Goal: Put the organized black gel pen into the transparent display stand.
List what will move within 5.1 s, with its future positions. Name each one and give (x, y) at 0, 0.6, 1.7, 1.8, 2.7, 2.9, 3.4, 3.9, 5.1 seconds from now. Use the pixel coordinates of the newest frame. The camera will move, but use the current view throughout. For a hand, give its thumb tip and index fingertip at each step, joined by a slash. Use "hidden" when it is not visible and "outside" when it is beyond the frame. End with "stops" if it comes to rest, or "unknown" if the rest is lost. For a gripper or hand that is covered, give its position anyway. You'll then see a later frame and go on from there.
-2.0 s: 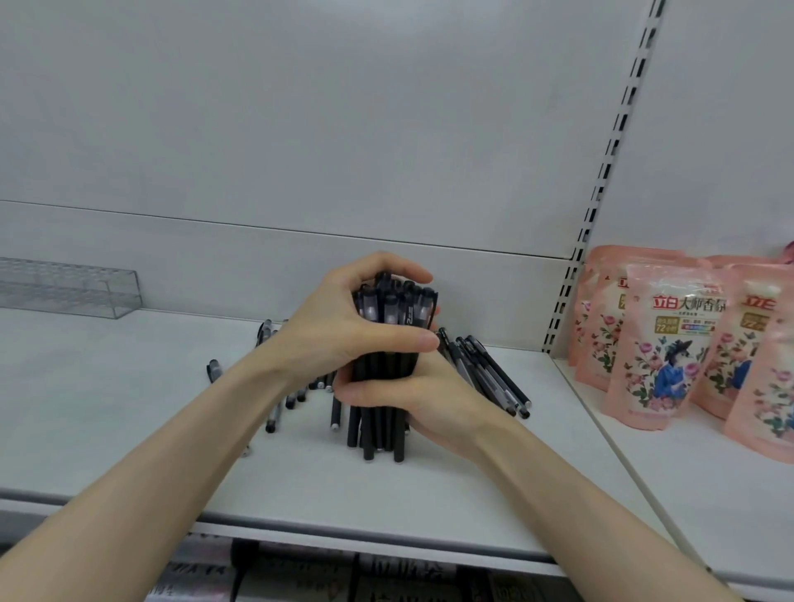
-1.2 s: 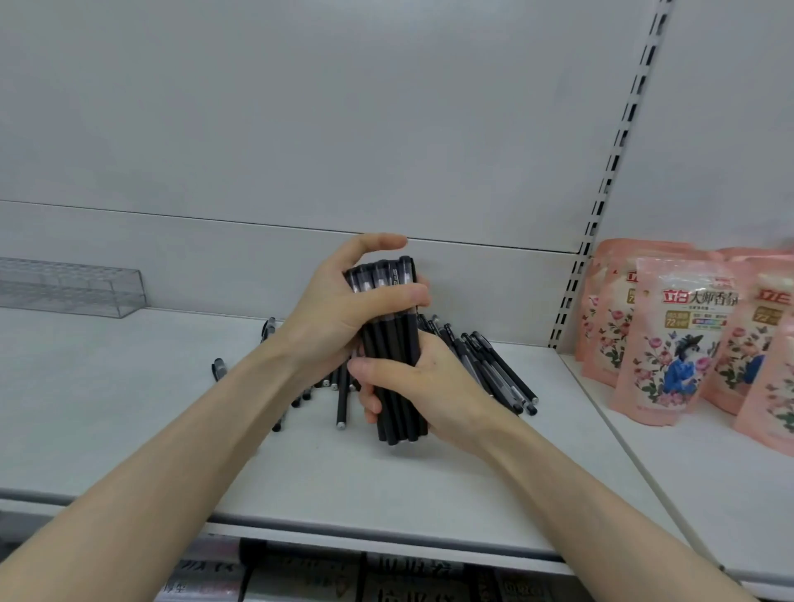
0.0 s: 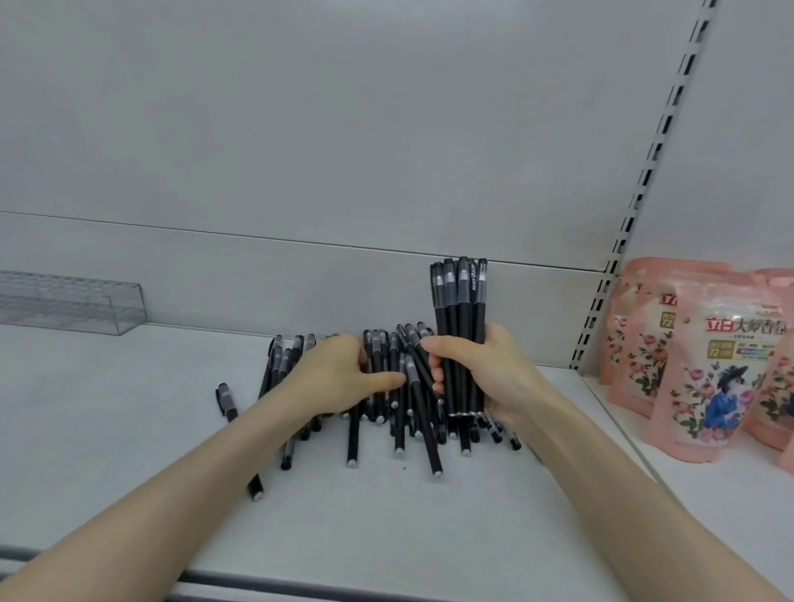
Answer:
bundle of black gel pens: (462, 336) (461, 346) (482, 334) (482, 336) (467, 344) (466, 338) (416, 365) (384, 411) outside
black gel pen: (423, 417) (423, 417) (423, 417) (423, 417) (415, 347) (422, 348) hidden hidden hidden
left hand: (405, 371)/(365, 369) (393, 374)/(358, 364) (418, 374)/(401, 379) (429, 388)/(401, 380) (417, 339)/(414, 332) (420, 345)/(425, 341) (455, 341)/(446, 310) (432, 384)/(422, 316) outside
right hand: (420, 340)/(429, 352) (419, 348)/(428, 357) (438, 326)/(440, 331) (439, 330)/(441, 331) (423, 338)/(418, 343) (423, 334)/(410, 336) (376, 379)/(366, 356) (343, 455)/(351, 444) outside

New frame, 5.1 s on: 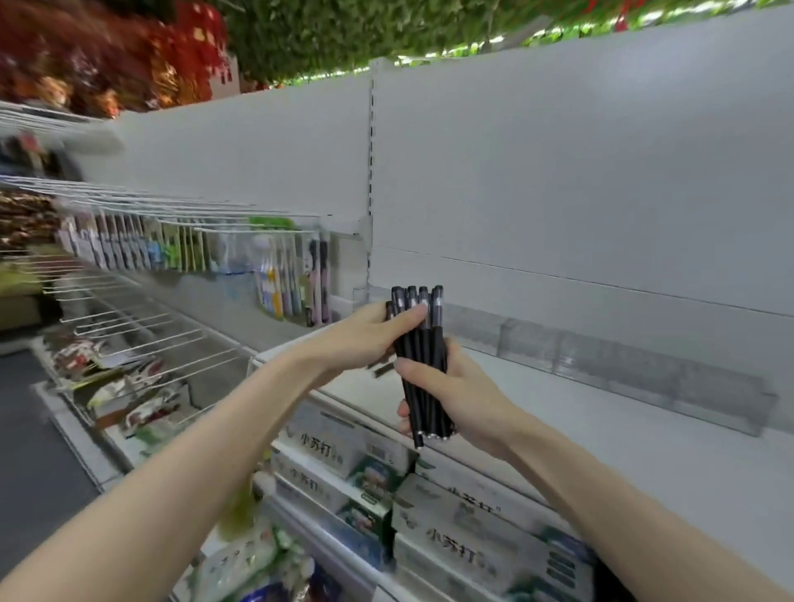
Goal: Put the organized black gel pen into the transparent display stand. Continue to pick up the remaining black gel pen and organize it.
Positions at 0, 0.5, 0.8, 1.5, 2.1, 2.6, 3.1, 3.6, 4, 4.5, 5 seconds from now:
bundle of black gel pens: (422, 364) (357, 314) (369, 335) (357, 330) (357, 328) hidden hidden hidden hidden hidden hidden
left hand: (430, 305)/(433, 346) (386, 286)/(368, 304) (383, 308)/(384, 323) (376, 307)/(384, 310) (517, 366)/(524, 374) outside outside outside outside outside outside
right hand: (393, 361)/(406, 343) (343, 306)/(360, 325) (381, 324)/(407, 333) (398, 318)/(414, 315) (602, 397)/(601, 401) outside outside outside outside outside outside

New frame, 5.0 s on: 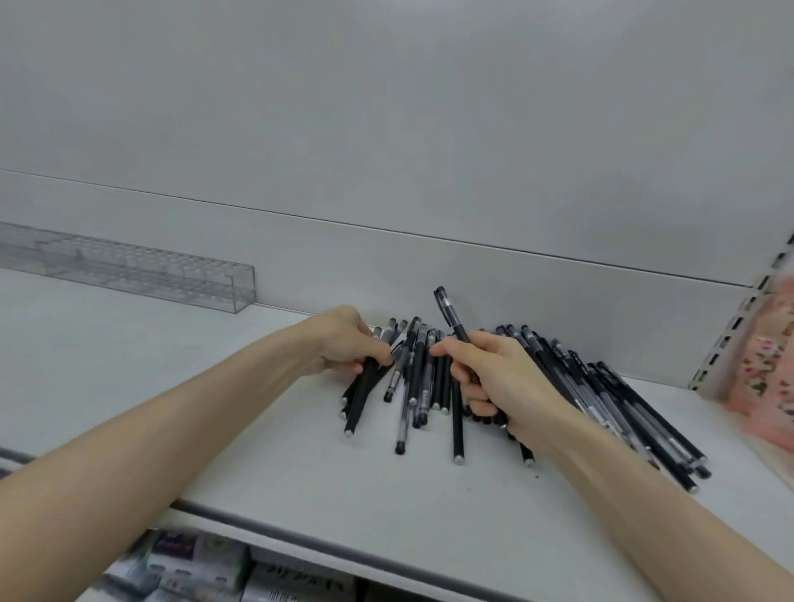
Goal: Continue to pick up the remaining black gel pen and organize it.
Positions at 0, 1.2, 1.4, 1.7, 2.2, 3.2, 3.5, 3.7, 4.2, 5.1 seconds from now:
bundle of black gel pens: (370, 379) (489, 347) (478, 348) (498, 335) (507, 351) (524, 350) (524, 354) (520, 354) (518, 354) (526, 334)
black gel pen: hidden (380, 392) (392, 364) (476, 335) hidden hidden hidden hidden hidden hidden
small bunch of black gel pens: hidden hidden hidden hidden hidden hidden (434, 388) (431, 388) (421, 353) (478, 339)
left hand: (390, 362)/(374, 361) (397, 375)/(397, 328) (404, 320)/(405, 281) (445, 301)/(443, 280) (424, 353)/(397, 370) (467, 371)/(427, 357) (449, 369)/(419, 361) (451, 370)/(417, 371) (433, 339)/(409, 358) (495, 354)/(471, 385)
right hand: (442, 339)/(431, 352) (441, 334)/(453, 350) (430, 334)/(425, 357) (458, 317)/(461, 355) (460, 328)/(470, 344) (493, 324)/(496, 343) (492, 326)/(499, 349) (480, 329)/(489, 350) (475, 332)/(477, 344) (482, 304)/(476, 317)

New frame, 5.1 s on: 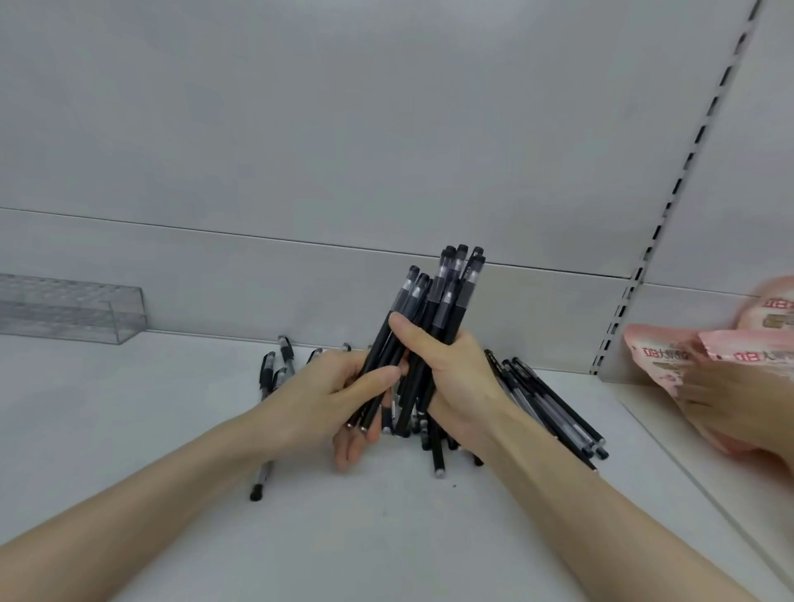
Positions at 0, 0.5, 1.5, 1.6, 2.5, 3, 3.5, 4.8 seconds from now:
bundle of black gel pens: (434, 341) (403, 353) (448, 356) (501, 347) (519, 351) (513, 352) (553, 340) (509, 369)
small bunch of black gel pens: hidden hidden hidden hidden (410, 395) (414, 349) (467, 362) hidden
left hand: (404, 365)/(384, 399) (391, 303)/(385, 328) (468, 293)/(444, 262) (462, 307)/(453, 299) (438, 381)/(415, 381) (432, 339)/(427, 363) (480, 347)/(488, 364) (446, 324)/(427, 338)
right hand: (388, 315)/(386, 327) (353, 345)/(346, 338) (401, 366)/(421, 372) (451, 346)/(472, 356) (476, 347)/(488, 351) (467, 347)/(474, 357) (499, 318)/(511, 336) (460, 359)/(457, 358)

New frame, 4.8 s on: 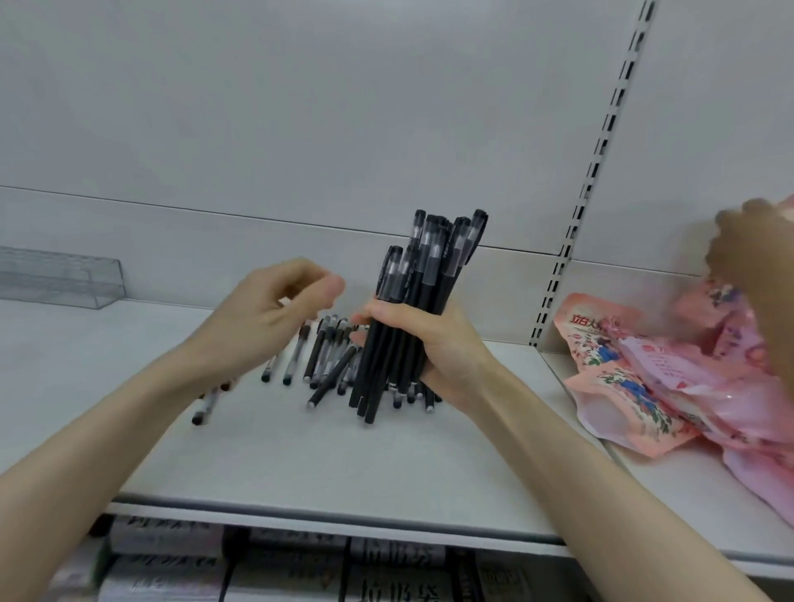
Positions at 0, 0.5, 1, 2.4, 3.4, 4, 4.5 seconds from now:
bundle of black gel pens: (409, 317) (358, 356) outside outside outside stops
left hand: (347, 273)/(343, 291) (414, 342)/(406, 275) outside/(4, 236) outside outside outside outside
right hand: (367, 307)/(365, 307) (316, 403)/(322, 393) outside outside outside outside outside

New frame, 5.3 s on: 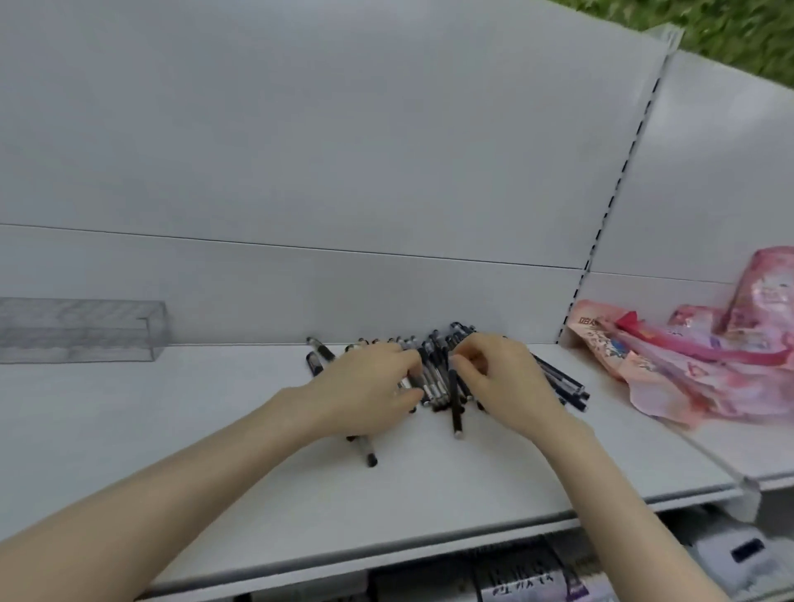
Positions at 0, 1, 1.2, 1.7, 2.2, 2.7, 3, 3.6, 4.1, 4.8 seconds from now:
bundle of black gel pens: hidden (531, 328) (529, 332) (533, 346) (535, 338) (541, 339) (540, 337) (544, 338) (543, 343) (533, 343)
black gel pen: hidden hidden hidden hidden hidden (474, 347) (549, 326) hidden hidden hidden
left hand: (423, 383)/(415, 374) (509, 362)/(469, 357) (487, 364)/(460, 359) (462, 358)/(465, 382) (485, 347)/(469, 369) (477, 345)/(466, 368) (504, 347)/(491, 372) (450, 375)/(410, 364) (431, 369)/(400, 390) (469, 339)/(458, 356)
right hand: (456, 353)/(451, 360) (529, 302)/(521, 313) (523, 305)/(512, 315) (511, 329)/(505, 347) (528, 306)/(521, 315) (514, 322)/(504, 333) (518, 312)/(522, 332) (512, 317)/(519, 336) (506, 325)/(527, 345) (503, 329)/(487, 343)

